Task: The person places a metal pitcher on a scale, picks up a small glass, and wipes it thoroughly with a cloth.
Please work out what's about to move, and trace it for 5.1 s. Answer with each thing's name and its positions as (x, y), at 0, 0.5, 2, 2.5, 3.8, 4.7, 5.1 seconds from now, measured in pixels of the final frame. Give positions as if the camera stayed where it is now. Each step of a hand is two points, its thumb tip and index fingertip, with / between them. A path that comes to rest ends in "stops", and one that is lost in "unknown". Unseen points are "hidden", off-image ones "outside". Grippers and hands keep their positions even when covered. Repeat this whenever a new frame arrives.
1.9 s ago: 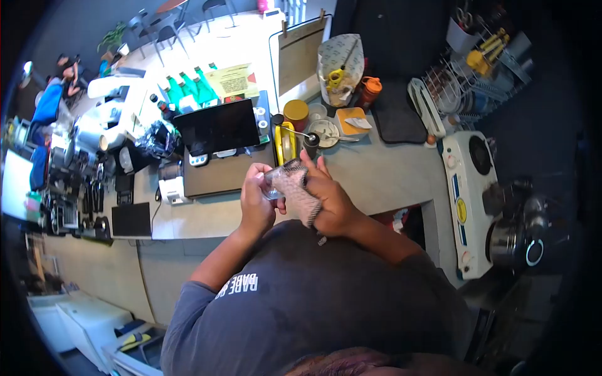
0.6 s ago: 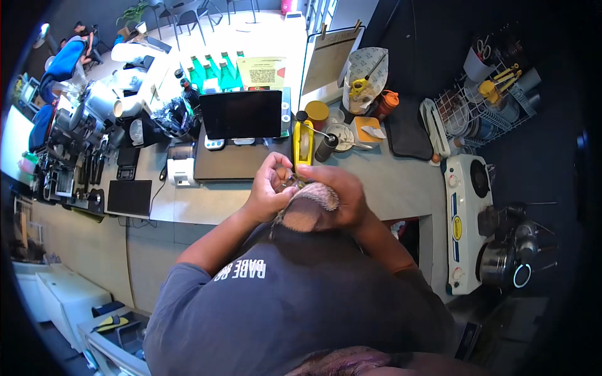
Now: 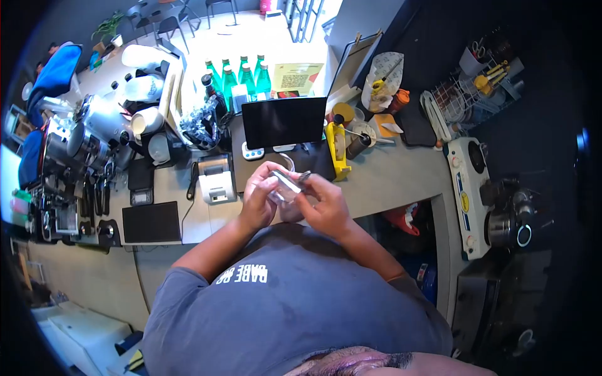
small clear glass: (285, 189) (295, 187) (286, 216) hidden (291, 266) outside outside
pinkish textured cloth: (294, 202) (310, 203) (292, 228) (290, 237) (303, 273) outside outside
left hand: (271, 179)/(284, 173) (284, 170)/(299, 173) (288, 200)/(300, 196) (286, 221)/(287, 221) (294, 268)/(297, 256) outside outside
right hand: (295, 196)/(294, 184) (322, 182)/(320, 181) (297, 230)/(311, 204) (291, 232)/(296, 229) (298, 274)/(301, 265) outside outside

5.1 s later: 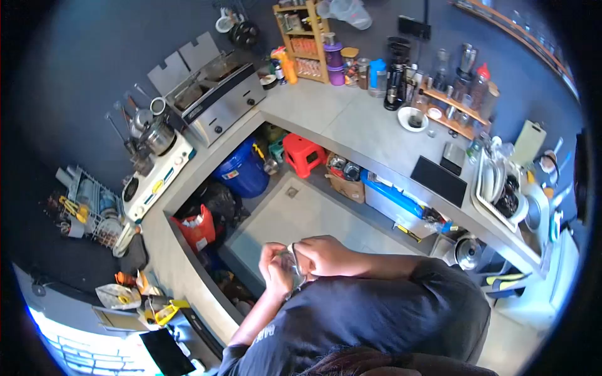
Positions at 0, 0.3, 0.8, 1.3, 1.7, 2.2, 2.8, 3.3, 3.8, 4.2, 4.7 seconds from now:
small clear glass: (287, 262) (316, 311) (420, 348) (474, 360) (478, 350) (465, 364) outside outside hidden hidden hidden
pinkish textured cloth: (296, 267) (323, 312) (428, 342) (478, 360) (484, 349) (469, 351) outside outside outside outside outside
left hand: (279, 256)/(285, 252) (306, 310)/(309, 299) (412, 349)/(420, 336) (478, 358)/(479, 346) (479, 343)/(478, 334) (464, 338)/(464, 329) (446, 375)/(454, 365) outside outside outside outside/(435, 375)
right hand: (300, 267)/(300, 257) (326, 318)/(321, 303) (424, 353)/(429, 340) (468, 367)/(482, 353) (470, 362)/(482, 342) (462, 361)/(473, 350) outside/(460, 375) outside outside outside outside

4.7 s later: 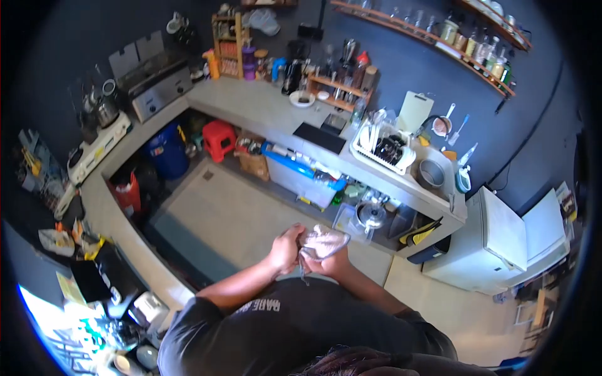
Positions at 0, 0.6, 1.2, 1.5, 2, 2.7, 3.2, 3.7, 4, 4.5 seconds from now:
small clear glass: hidden (318, 240) (310, 242) (323, 251) (319, 252) hidden hidden hidden hidden (322, 247)
pinkish textured cloth: (323, 244) (339, 236) (341, 238) (333, 248) (333, 248) (329, 242) (308, 239) (316, 249) (320, 253) (336, 231)
left hand: (297, 227)/(304, 231) (310, 234)/(314, 232) (304, 225)/(314, 233) (316, 238)/(317, 237) (315, 239)/(316, 240) (308, 240)/(314, 229) (314, 240)/(306, 225) (314, 235)/(317, 231) (314, 242)/(329, 244) (320, 246)/(327, 231)
right hand: (305, 255)/(306, 240) (317, 252)/(316, 241) (327, 253)/(328, 236) (320, 257)/(323, 241) (319, 261)/(320, 244) (312, 278)/(322, 228) (315, 264)/(318, 241) (314, 255)/(316, 251) (322, 256)/(327, 245) (317, 246)/(342, 201)

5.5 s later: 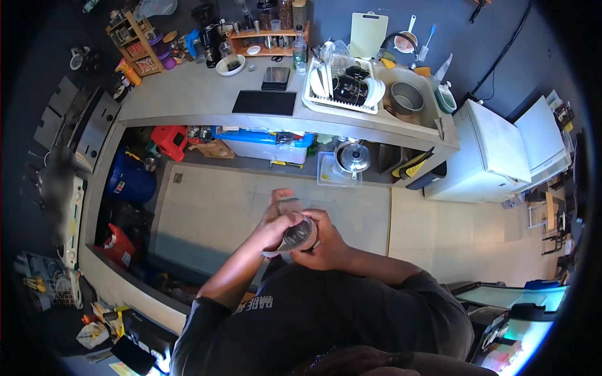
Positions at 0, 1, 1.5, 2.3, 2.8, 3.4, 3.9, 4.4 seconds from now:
small clear glass: (298, 232) (196, 225) (190, 225) (174, 226) (174, 224) hidden hidden (180, 204)
pinkish textured cloth: (291, 243) (206, 235) (212, 239) (200, 226) (199, 228) (211, 216) (201, 223) (195, 219)
left hand: (296, 217)/(293, 194) (193, 205)/(220, 211) (186, 232)/(195, 194) (171, 242)/(175, 196) (174, 218)/(182, 210) (194, 206)/(198, 195) (185, 212)/(192, 204) (171, 195)/(179, 195)
right hand: (291, 253)/(298, 212) (204, 239)/(209, 219) (207, 225)/(234, 229) (194, 233)/(203, 229) (189, 231)/(193, 225) (196, 223)/(196, 203) (181, 225)/(187, 215) (167, 230)/(176, 214)

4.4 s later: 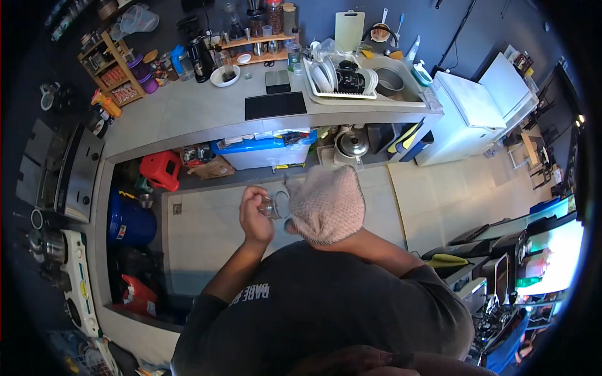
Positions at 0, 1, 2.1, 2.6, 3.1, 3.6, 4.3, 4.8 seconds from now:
small clear glass: (274, 205) (313, 185) hidden (381, 114) (381, 116) (382, 121) (349, 123) (290, 121)
pinkish textured cloth: (326, 204) (351, 193) (372, 118) (382, 121) (387, 125) (381, 142) (351, 120) (301, 125)
left hand: (259, 199)/(269, 196) (300, 173)/(315, 171) (334, 105)/(343, 103) (379, 112)/(369, 107) (380, 113)/(372, 108) (382, 117)/(371, 116) (351, 117)/(338, 113) (300, 118)/(287, 113)
right hand: (290, 232)/(294, 210) (343, 212)/(335, 199) (388, 149)/(368, 128) (381, 143)/(362, 123) (386, 149)/(368, 123) (375, 155)/(361, 147) (344, 120)/(336, 127) (293, 113)/(286, 123)

